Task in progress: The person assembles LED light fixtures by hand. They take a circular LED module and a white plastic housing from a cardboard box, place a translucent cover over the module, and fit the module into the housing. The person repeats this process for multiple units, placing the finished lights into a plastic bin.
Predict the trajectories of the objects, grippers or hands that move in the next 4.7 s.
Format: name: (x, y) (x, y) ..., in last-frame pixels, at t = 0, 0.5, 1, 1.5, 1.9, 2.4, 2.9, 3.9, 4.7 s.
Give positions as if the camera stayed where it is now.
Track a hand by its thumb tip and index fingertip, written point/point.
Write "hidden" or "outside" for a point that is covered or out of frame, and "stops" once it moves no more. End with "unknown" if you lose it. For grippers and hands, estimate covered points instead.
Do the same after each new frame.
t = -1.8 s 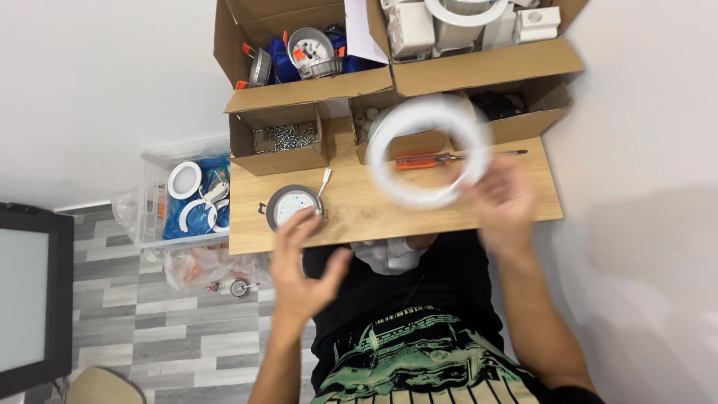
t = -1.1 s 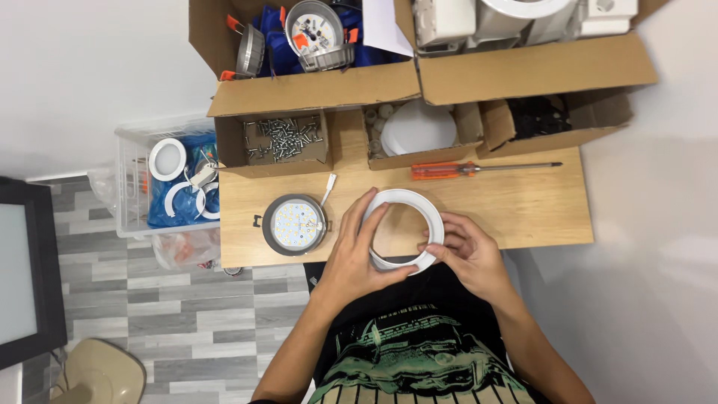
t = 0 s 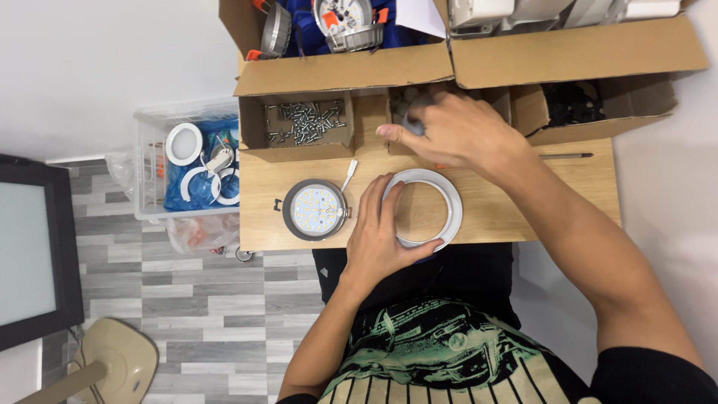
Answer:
translucent white round cover: (413, 121) (426, 115) (475, 99) (441, 204) (429, 210) (427, 208) stops
left hand: (439, 240)/(403, 183) (444, 240)/(398, 181) (445, 248)/(401, 186) (444, 252)/(405, 195) (445, 244)/(413, 185) (433, 242)/(400, 182) (432, 242)/(401, 184) (422, 253)/(411, 232) (325, 240)/(290, 221)
right hand: (382, 129)/(412, 129) (412, 115)/(455, 110) (528, 111)/(499, 115) (466, 205)/(472, 191) (450, 213)/(452, 200) (474, 193)/(474, 178) (474, 195)/(477, 178) (470, 200)/(472, 187) (464, 202)/(466, 191)

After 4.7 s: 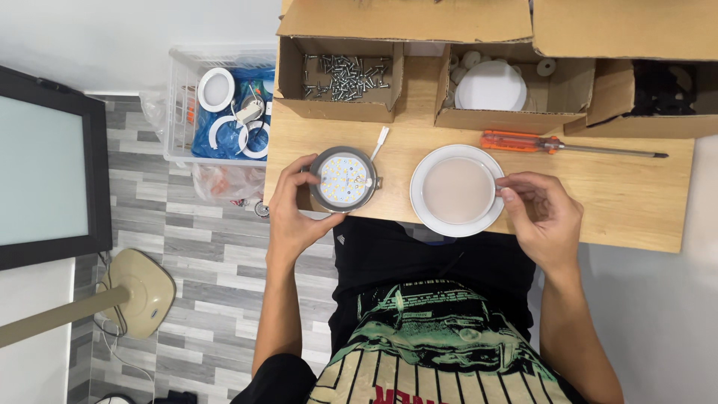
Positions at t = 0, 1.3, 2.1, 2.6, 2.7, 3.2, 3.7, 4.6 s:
dark grey LED module with white wire: (342, 180) (459, 219) (463, 190) (460, 189) (460, 189) (460, 190) (461, 191) (467, 198)
left hand: (349, 208)/(316, 183) (431, 228)/(431, 196) (439, 193)/(441, 166) (437, 193)/(440, 169) (437, 194)/(440, 170) (436, 193)/(441, 170) (438, 191)/(442, 170) (478, 224)/(494, 162)
right hand: (505, 190)/(509, 178) (487, 238)/(508, 215) (482, 198)/(493, 171) (474, 203)/(487, 175) stops

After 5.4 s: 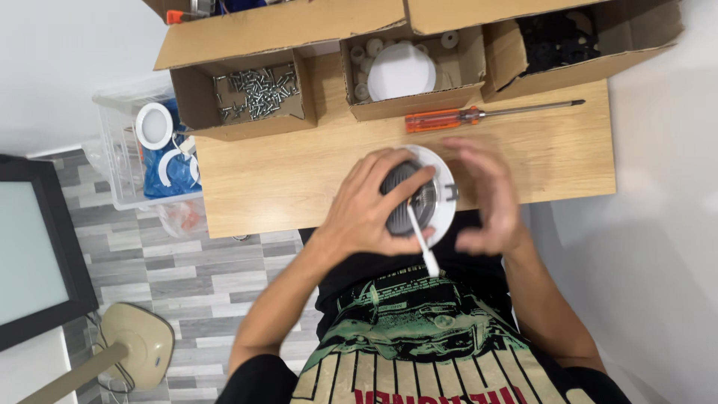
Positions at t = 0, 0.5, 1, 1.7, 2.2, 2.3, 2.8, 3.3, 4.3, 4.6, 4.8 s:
large white plastic ring housing: (421, 198) (435, 225) (432, 226) (430, 223) (442, 232) (438, 228) (428, 229) (417, 225) (398, 229) (399, 244) (398, 246)
dark grey LED module with white wire: (409, 199) (414, 228) (413, 231) (415, 231) (419, 236) (416, 233) (407, 236) (390, 228) (394, 218) (392, 228) (386, 231)
left hand: (434, 235)/(433, 172) (438, 276)/(433, 192) (429, 277)/(425, 195) (427, 261)/(424, 207) (438, 274)/(435, 216) (435, 270)/(431, 213) (428, 278)/(411, 200) (368, 278)/(383, 218) (353, 250)/(359, 215) (354, 260)/(359, 236) (349, 264)/(353, 244)
right hand: (445, 235)/(458, 150) (430, 300)/(459, 169) (432, 299)/(456, 167) (448, 258)/(438, 161) (455, 215)/(430, 163) (448, 240)/(432, 167) (437, 288)/(435, 170) (379, 294)/(407, 192) (427, 237)/(424, 198) (423, 240)/(420, 216) (420, 239)/(417, 219)

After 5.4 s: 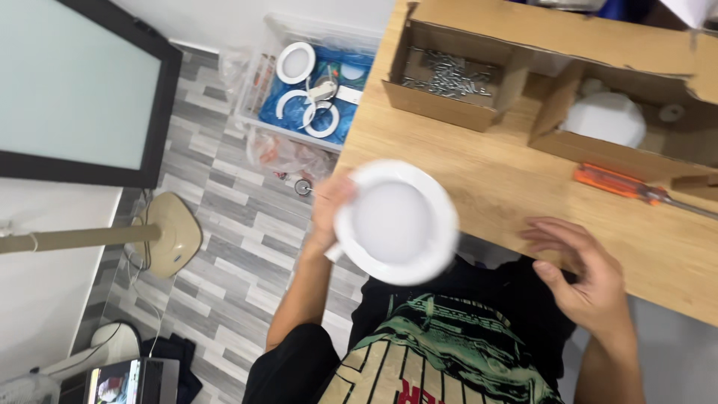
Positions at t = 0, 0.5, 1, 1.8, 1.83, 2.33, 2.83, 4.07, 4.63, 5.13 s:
large white plastic ring housing: (395, 221) (230, 73) (277, 91) (286, 114) (286, 115) (293, 106) stops
translucent white round cover: (393, 221) (229, 72) (276, 91) (286, 114) (286, 115) (294, 107) stops
silver LED module with orange clips: hidden hidden outside outside outside outside outside outside (450, 152) (447, 182)
left hand: (352, 185)/(358, 176) (221, 98)/(227, 93) (278, 99)/(283, 99) (280, 114)/(290, 115) (280, 114)/(291, 113) (252, 22)/(255, 12) outside outside (427, 119)/(428, 116) (425, 155)/(428, 153)
right hand: (537, 262)/(537, 226) (519, 227)/(521, 220) (521, 227)/(520, 228) (521, 230)/(519, 237) (520, 230)/(518, 236) (508, 230)/(513, 229) (515, 237)/(519, 234) (519, 239)/(522, 237) (522, 242)/(523, 238) outside

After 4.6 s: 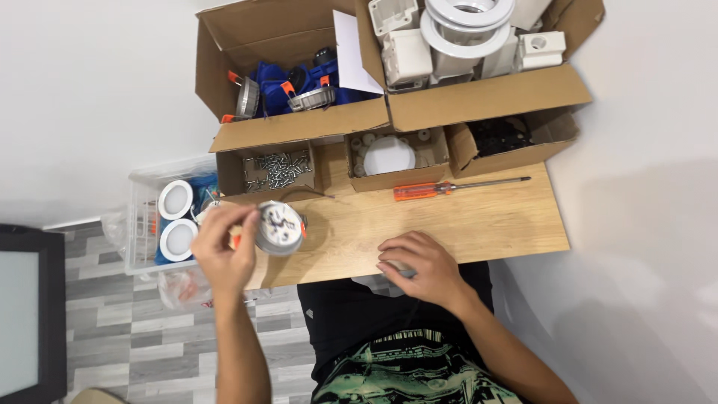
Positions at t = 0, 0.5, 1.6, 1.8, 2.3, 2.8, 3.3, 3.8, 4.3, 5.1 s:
silver LED module with orange clips: (278, 228) (301, 246) stops
white plastic ring housing: (470, 7) (470, 7) outside (541, 54) (415, 225) (402, 242) (397, 244) stops
left hand: (257, 211)/(254, 209) (282, 234)/(283, 231) (267, 232)/(265, 228) (254, 247)/(248, 240) (432, 276)/(396, 228) (418, 273)/(392, 222) (413, 278)/(389, 226) (400, 186)/(408, 168) (386, 162)/(392, 140) (383, 147)/(394, 144)
right hand: (382, 262)/(380, 260) (444, 89)/(451, 74) outside (590, 21)/(605, 30) (435, 203)/(429, 186) (422, 224)/(413, 207) (411, 232)/(406, 222) (409, 231)/(407, 219) (409, 233)/(407, 222) (405, 236)/(407, 221)

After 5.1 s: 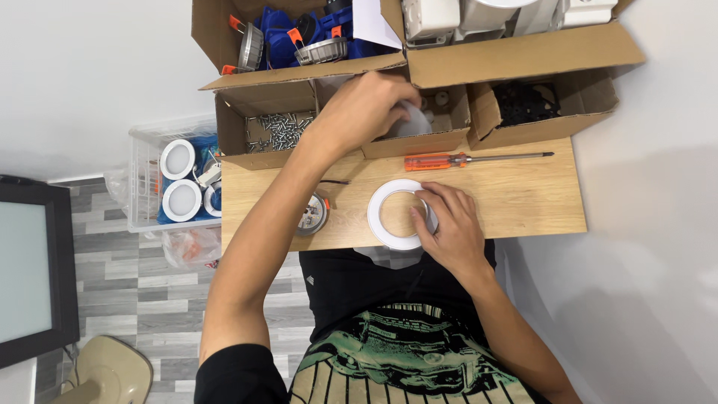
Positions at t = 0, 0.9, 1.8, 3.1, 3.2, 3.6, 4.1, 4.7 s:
translucent white round cover: (411, 119) (409, 212) (401, 213) stops
left hand: (398, 111)/(410, 108) (396, 214)/(396, 190) (411, 238)/(395, 201) (413, 240)/(399, 210) (412, 241)/(396, 216) (404, 229)/(393, 218) (412, 238)/(412, 217) (414, 237)/(407, 219)
right hand: (414, 208)/(418, 194) (447, 215)/(442, 204) (433, 212)/(434, 202) (451, 207)/(445, 198) (449, 207)/(445, 198) (446, 207)/(443, 198) (421, 223)/(423, 219) (414, 225)/(413, 221)

